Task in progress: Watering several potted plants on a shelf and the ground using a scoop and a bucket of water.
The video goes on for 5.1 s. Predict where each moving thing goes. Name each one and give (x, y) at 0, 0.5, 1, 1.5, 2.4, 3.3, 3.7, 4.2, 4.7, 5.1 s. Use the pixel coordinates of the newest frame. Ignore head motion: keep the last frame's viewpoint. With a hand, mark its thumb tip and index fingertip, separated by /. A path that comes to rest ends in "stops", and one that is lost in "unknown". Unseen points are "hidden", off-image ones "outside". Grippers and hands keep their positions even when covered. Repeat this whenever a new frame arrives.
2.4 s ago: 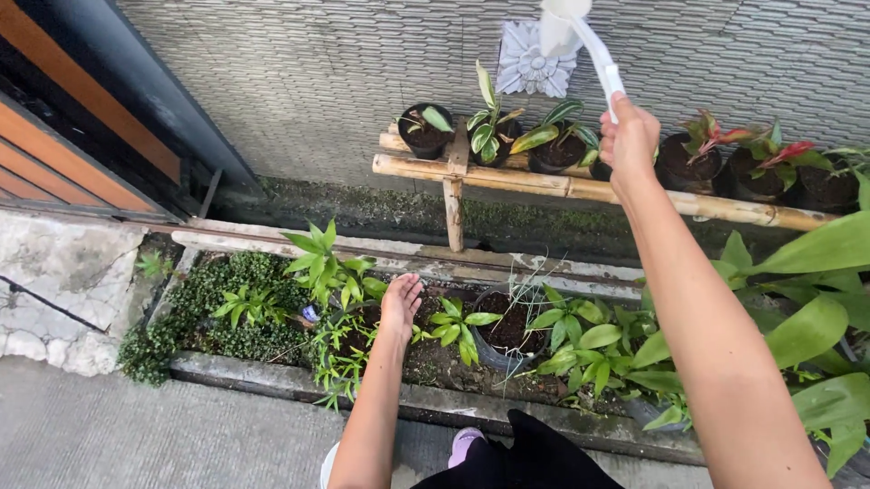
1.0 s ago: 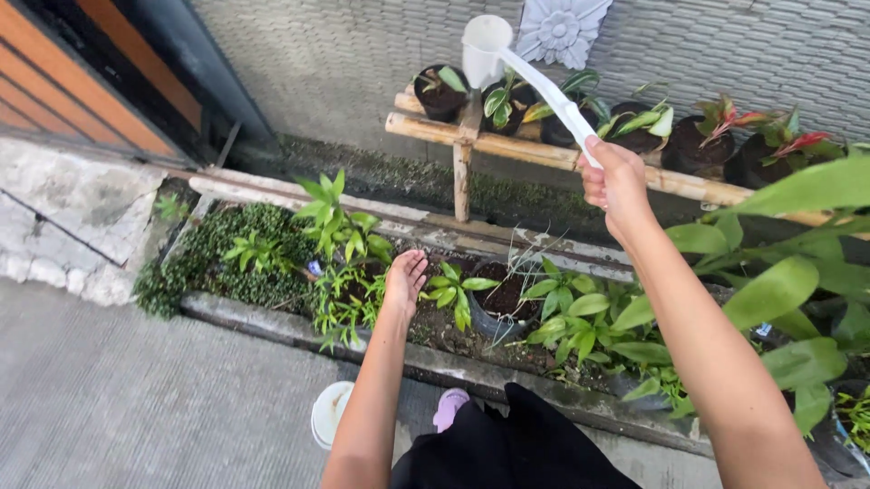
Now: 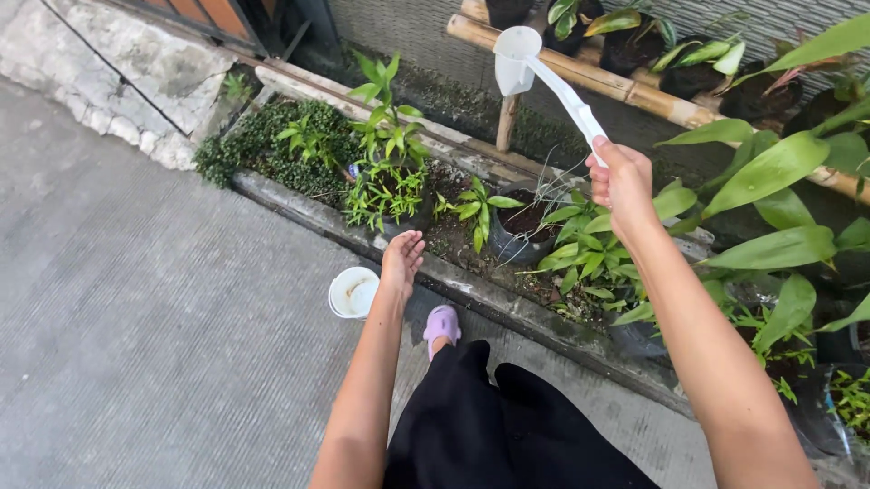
white long-handled plastic scoop: (542, 72) (495, 85) (493, 123) (559, 194) (742, 279) (791, 261) (811, 268) outside outside outside
left hand: (405, 233)/(412, 231) (379, 245)/(387, 242) (355, 257)/(364, 255) (368, 279)/(379, 277) (465, 352)/(473, 346) (485, 373)/(491, 368) (486, 377)/(493, 370) (499, 382)/(504, 377) (498, 387)/(504, 382) (498, 389)/(503, 384)
right hand: (599, 138)/(595, 164) (553, 147)/(548, 172) (533, 194)/(527, 216) (579, 261)/(569, 281) (774, 366)/(760, 387) (809, 362)/(790, 380) (821, 370)/(803, 388) outside outside outside

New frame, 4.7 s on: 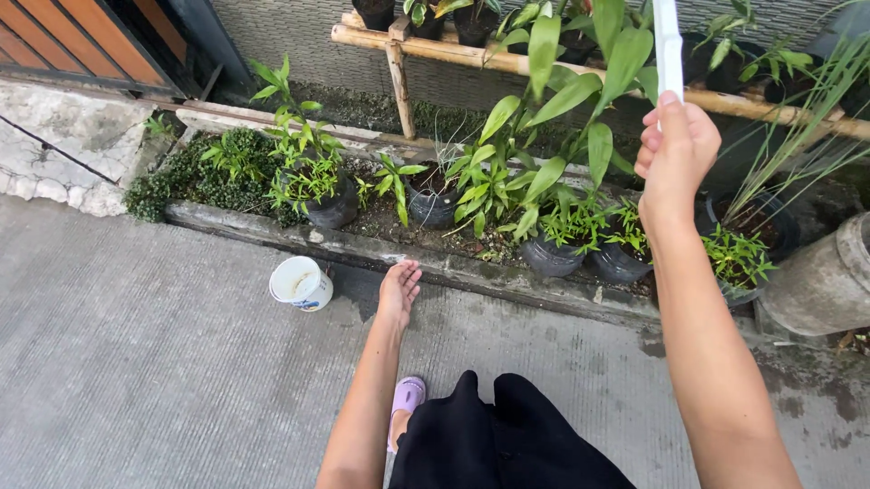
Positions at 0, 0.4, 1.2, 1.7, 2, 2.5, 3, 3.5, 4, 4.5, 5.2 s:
white long-handled plastic scoop: (665, 19) (644, 19) (571, 20) (573, 21) (546, 29) (514, 69) (522, 81) (465, 86) (339, 82) (242, 50) (245, 93)
left hand: (404, 262)/(409, 260) (403, 263)/(409, 261) (392, 269)/(398, 266) (393, 268)/(399, 265) (396, 268)/(402, 265) (387, 271)/(393, 268) (390, 267)/(396, 264) (354, 278)/(362, 274) (273, 296)/(282, 291) (217, 281)/(227, 277) (220, 278)/(229, 276)
right hand: (672, 94)/(655, 124) (662, 93)/(644, 123) (595, 84)/(590, 111) (596, 88)/(591, 114) (585, 103)/(580, 129) (551, 127)/(550, 148) (559, 131)/(558, 154) (505, 133)/(507, 154) (388, 130)/(393, 149) (292, 96)/(297, 116) (294, 120)/(300, 135)

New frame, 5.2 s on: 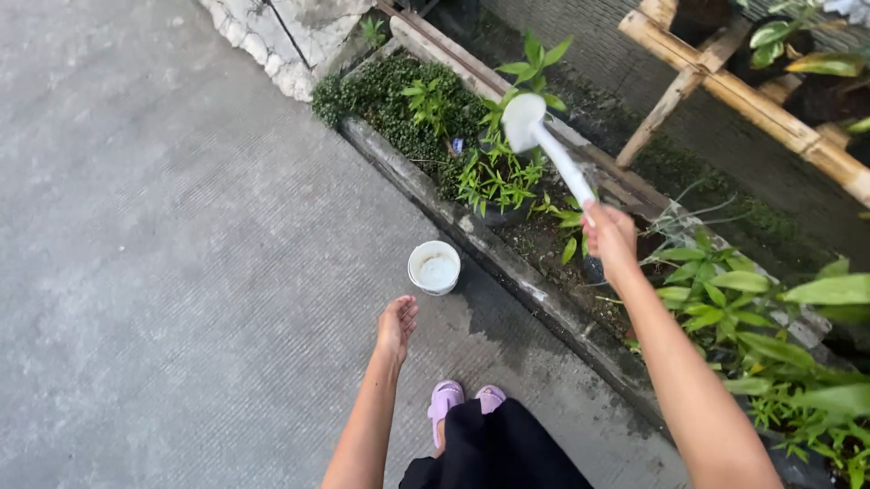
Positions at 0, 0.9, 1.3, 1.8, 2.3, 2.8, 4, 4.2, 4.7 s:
white long-handled plastic scoop: (546, 141) (436, 262) (437, 265) (437, 270) (429, 269) (419, 282) (402, 211) (412, 172) (468, 9)
small white plastic bucket: (434, 268) (434, 268) (434, 268) (434, 268) (433, 265) (415, 262) (396, 275) stops
left hand: (402, 298)/(410, 296) (394, 306)/(399, 308) (412, 300)/(411, 305) (412, 300)/(407, 309) (421, 283)/(413, 288) (415, 273)/(407, 272) (356, 218)/(356, 215) (354, 210)/(359, 209) (348, 178)/(355, 178)
right hand: (588, 201)/(582, 216) (461, 289)/(464, 302) (452, 293)/(456, 303) (452, 300)/(457, 307) (445, 299)/(455, 301) (443, 306)/(450, 303) (432, 268)/(436, 273) (439, 242)/(443, 248) (485, 124)/(493, 131)

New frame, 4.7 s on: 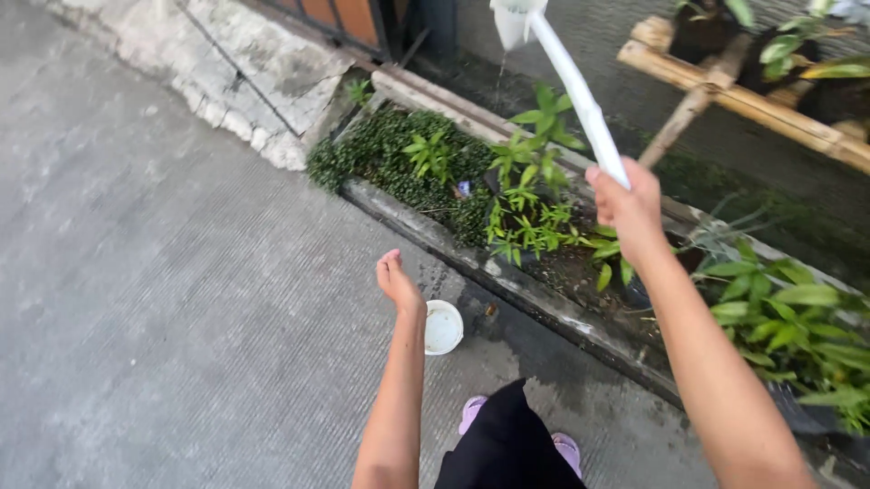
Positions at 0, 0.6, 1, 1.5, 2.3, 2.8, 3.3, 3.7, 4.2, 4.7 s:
white long-handled plastic scoop: (551, 45) (751, 105) outside outside outside outside (830, 4) outside outside outside
left hand: (389, 253)/(397, 251) (437, 255)/(439, 253) (507, 278)/(516, 277) (560, 324)/(566, 320) (570, 358)/(577, 353) (538, 351)/(546, 346) (477, 282)/(484, 277) (444, 239)/(449, 236) (431, 230)/(436, 226) (429, 223)/(435, 219)
right hand: (590, 173)/(598, 180) (747, 231)/(756, 246) outside outside outside outside (844, 132)/(854, 143) (717, 70)/(727, 75) (657, 40)/(667, 46) (642, 24)/(652, 28)

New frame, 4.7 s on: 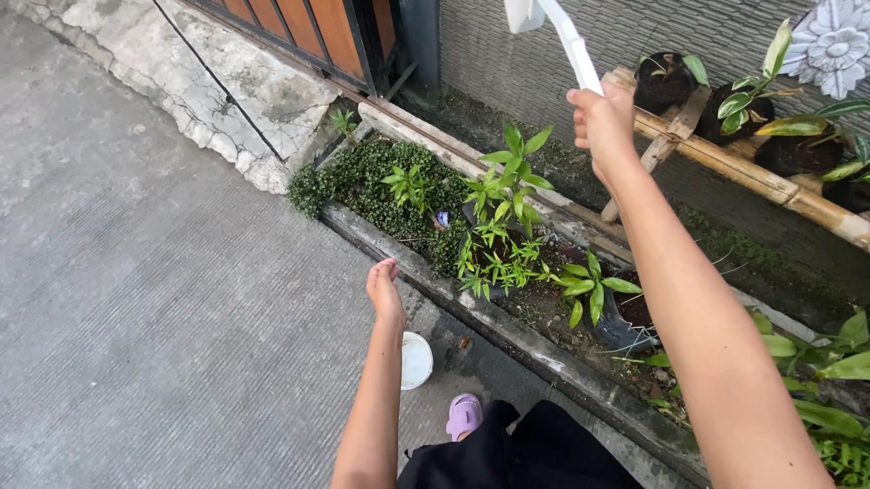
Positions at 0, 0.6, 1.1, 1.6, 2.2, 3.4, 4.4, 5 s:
white long-handled plastic scoop: (553, 12) (554, 21) (598, 68) (548, 93) (533, 116) (581, 91) (540, 128) (740, 195)
left hand: (386, 261)/(392, 258) (385, 267)/(391, 263) (393, 269)/(399, 266) (392, 276)/(399, 274) (386, 286)/(392, 285) (389, 285)/(395, 282) (379, 311)/(386, 307) (440, 332)/(447, 328)
right hand: (572, 95)/(581, 100) (572, 103)/(577, 109) (609, 142)/(612, 144) (580, 165)/(588, 167) (569, 188)/(575, 189) (599, 168)/(605, 173) (580, 204)/(594, 209) (746, 279)/(759, 290)

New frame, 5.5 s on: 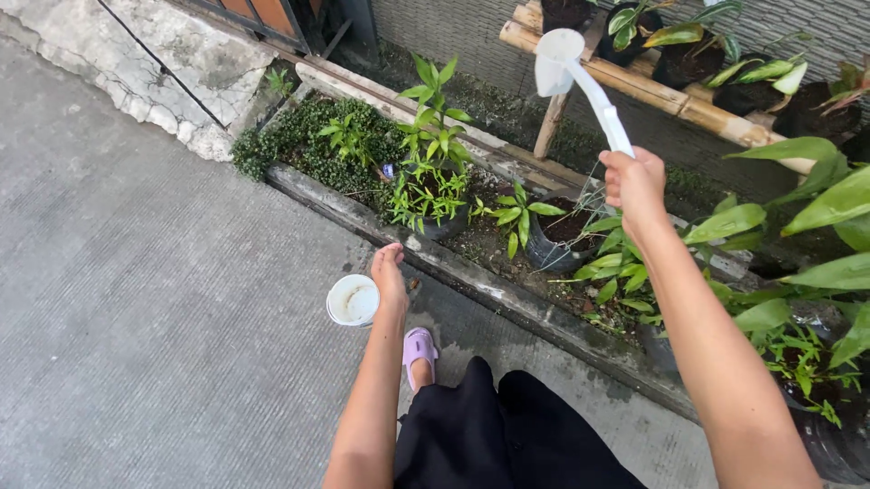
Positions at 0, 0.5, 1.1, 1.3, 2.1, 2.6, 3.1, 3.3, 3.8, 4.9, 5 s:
white long-handled plastic scoop: (583, 79) (630, 105) (560, 95) (510, 88) (330, 47) (322, 29) outside outside outside outside outside
left hand: (393, 246)/(399, 243) (400, 261)/(406, 257) (382, 276)/(390, 272) (360, 287)/(367, 280) (252, 269)/(258, 264) (239, 245)/(246, 241) (232, 228)/(238, 224) (235, 214)/(243, 209) (251, 192)/(257, 188) (262, 190)/(266, 186) (263, 191)/(267, 187)
right hand: (603, 154)/(613, 159) (636, 176)/(646, 184) (587, 171)/(600, 176) (547, 160)/(558, 164) (373, 112)/(381, 116) (351, 88)/(353, 88) (322, 25)/(332, 30) (313, 9)/(322, 14) (323, 1)/(332, 2) outside/(376, 2) (363, 1)/(370, 4)

